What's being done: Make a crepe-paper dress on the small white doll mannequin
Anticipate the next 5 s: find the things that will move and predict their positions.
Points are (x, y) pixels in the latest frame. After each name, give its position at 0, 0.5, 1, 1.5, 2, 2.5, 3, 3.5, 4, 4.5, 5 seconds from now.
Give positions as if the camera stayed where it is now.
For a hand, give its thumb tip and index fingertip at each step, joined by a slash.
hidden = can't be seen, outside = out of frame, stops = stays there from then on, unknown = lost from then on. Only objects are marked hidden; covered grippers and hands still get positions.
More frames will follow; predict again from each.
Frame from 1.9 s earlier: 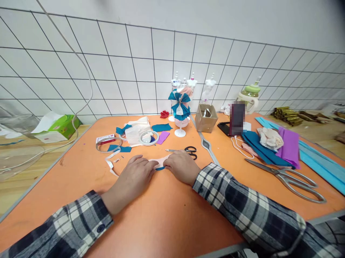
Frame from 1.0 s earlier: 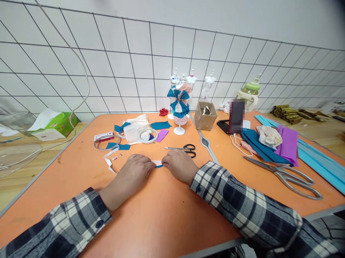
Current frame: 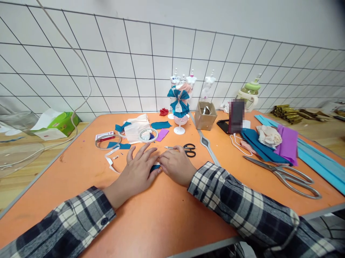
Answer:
teal and cream crepe-paper bow: (156, 166) (157, 161) (162, 165) (162, 166) (154, 158) (154, 159) (156, 154) (160, 154) (164, 159) (165, 161) (160, 156)
left hand: (159, 168)/(161, 158) (148, 160)/(152, 163) (149, 166)/(158, 167) (149, 165)/(156, 167) (149, 160)/(150, 164) (149, 161)/(150, 167) (153, 158)/(154, 165) (157, 159)/(160, 165) (159, 164)/(163, 166) (158, 165)/(163, 168) (156, 160)/(158, 164)
right hand: (161, 163)/(161, 163) (170, 151)/(168, 147) (164, 163)/(167, 165) (166, 160)/(174, 166) (196, 137)/(195, 139) (190, 147)/(190, 148) (183, 146)/(181, 147) (160, 162)/(159, 164) (160, 162)/(161, 164) (160, 165)/(162, 168) (159, 166)/(161, 170)

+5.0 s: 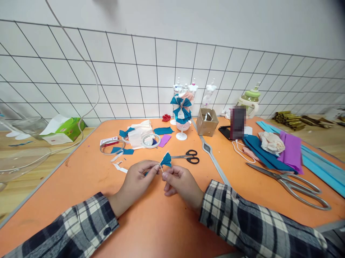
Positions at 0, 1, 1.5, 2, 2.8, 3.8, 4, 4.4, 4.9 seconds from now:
teal and cream crepe-paper bow: (163, 163) (163, 178) (161, 177) (168, 177) (164, 177) (164, 190) (165, 189) (164, 175) (163, 165)
thin white tie wire: (162, 169) (164, 181) (164, 181) (164, 184) hidden hidden hidden hidden hidden
left hand: (159, 167)/(161, 171) (163, 178)/(164, 186) (162, 176)/(163, 184) (160, 178)/(164, 179) (157, 175)/(160, 183) (155, 187)/(156, 196) (156, 185)/(156, 193) (155, 182)/(155, 188) (157, 170)/(159, 174)
right hand: (162, 173)/(164, 177) (167, 180)/(171, 178) (166, 178)/(163, 179) (168, 179)/(166, 176) (162, 184)/(163, 183) (167, 183)/(171, 187) (169, 182)/(171, 187) (167, 184)/(171, 189) (164, 179)/(160, 174)

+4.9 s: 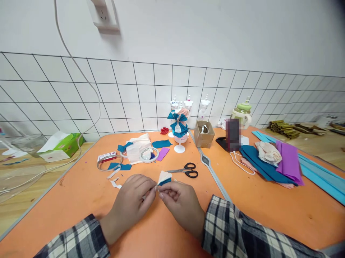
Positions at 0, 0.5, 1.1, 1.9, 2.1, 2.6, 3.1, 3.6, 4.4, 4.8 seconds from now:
teal and cream crepe-paper bow: (162, 181) (162, 180) (164, 179) (164, 191) (162, 193) (162, 192) (160, 192) (160, 199) (157, 195) (158, 216)
left hand: (155, 188)/(157, 191) (154, 184)/(158, 187) (159, 182)/(161, 186) (161, 189)/(156, 206) (162, 191)/(156, 209) (157, 183)/(162, 190) (163, 189)/(163, 192) (167, 197)/(165, 201) (162, 194)/(164, 194) (166, 215)/(163, 222)
right hand: (162, 196)/(158, 192) (162, 195)/(159, 192) (163, 187)/(165, 187) (161, 194)/(168, 195) (161, 196)/(167, 194) (163, 193)/(166, 190) (163, 195)/(166, 185) (167, 186)/(168, 186) (163, 197)/(165, 170) (161, 228)/(154, 214)

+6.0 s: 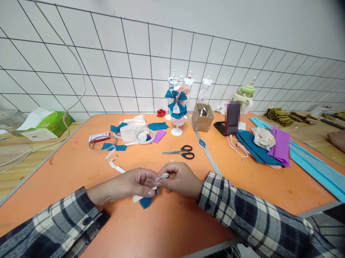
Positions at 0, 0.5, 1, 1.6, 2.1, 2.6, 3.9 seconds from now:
teal and cream crepe-paper bow: (153, 188) (151, 185) (152, 186) (153, 179) (151, 158) (148, 157) (147, 159)
small black-handled scissors: (181, 152) (181, 152) (181, 152) (181, 152) (181, 152) (179, 154) (163, 169)
left hand: (157, 196)/(160, 192) (158, 185)/(156, 191) (160, 188)/(157, 199) (160, 176)/(159, 185) (154, 158)/(155, 160) (148, 156)/(151, 161) (149, 158)/(149, 165)
right hand: (152, 188)/(156, 181) (160, 175)/(157, 162) (153, 194)/(153, 179) (157, 190)/(154, 165) (158, 154)/(155, 153) (185, 153)/(179, 151) (157, 186)/(161, 173)

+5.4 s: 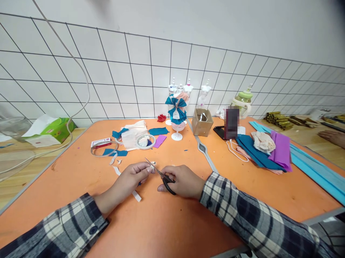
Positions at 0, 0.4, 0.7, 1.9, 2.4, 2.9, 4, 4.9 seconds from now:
teal and cream crepe-paper bow: (150, 169) (147, 173) (152, 177) hidden (162, 174) (161, 179) (142, 172) (142, 165)
small black-handled scissors: (162, 176) (174, 161) (174, 164) (174, 162) (174, 162) (174, 162) (173, 163) (162, 175)
left hand: (154, 169)/(155, 174) (149, 162)/(154, 163) (150, 166)/(156, 164) (156, 180)/(165, 167) (149, 179)/(157, 182) (157, 181)/(162, 186) (150, 164)/(151, 176) (145, 161)/(146, 172)
right hand: (158, 191)/(163, 182) (172, 171)/(179, 162) (175, 174)/(178, 162) (165, 179)/(161, 180) (165, 174)/(161, 172) (163, 180)/(159, 178) (178, 170)/(176, 163) (161, 197)/(164, 177)

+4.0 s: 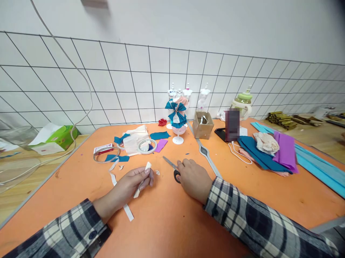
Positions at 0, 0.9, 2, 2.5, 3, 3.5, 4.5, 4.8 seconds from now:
teal and cream crepe-paper bow: (143, 178) (144, 171) (149, 171) (150, 171) (150, 173) (152, 173) (157, 182) (159, 188)
small black-handled scissors: (175, 168) (163, 181) (164, 181) (166, 182) (165, 184) (166, 185) (174, 165) (172, 162)
left hand: (151, 169)/(153, 182) (146, 166)/(148, 177) (152, 171)/(150, 182) (153, 173)/(150, 184) (153, 175)/(147, 186) (155, 177)/(148, 187) (160, 182)/(162, 165) (161, 187)/(166, 167)
right hand: (180, 175)/(177, 167) (163, 203)/(166, 182) (164, 200)/(167, 184) (165, 201)/(167, 186) (164, 203)/(167, 188) (162, 204)/(167, 190) (173, 175)/(170, 167) (164, 182)/(164, 181)

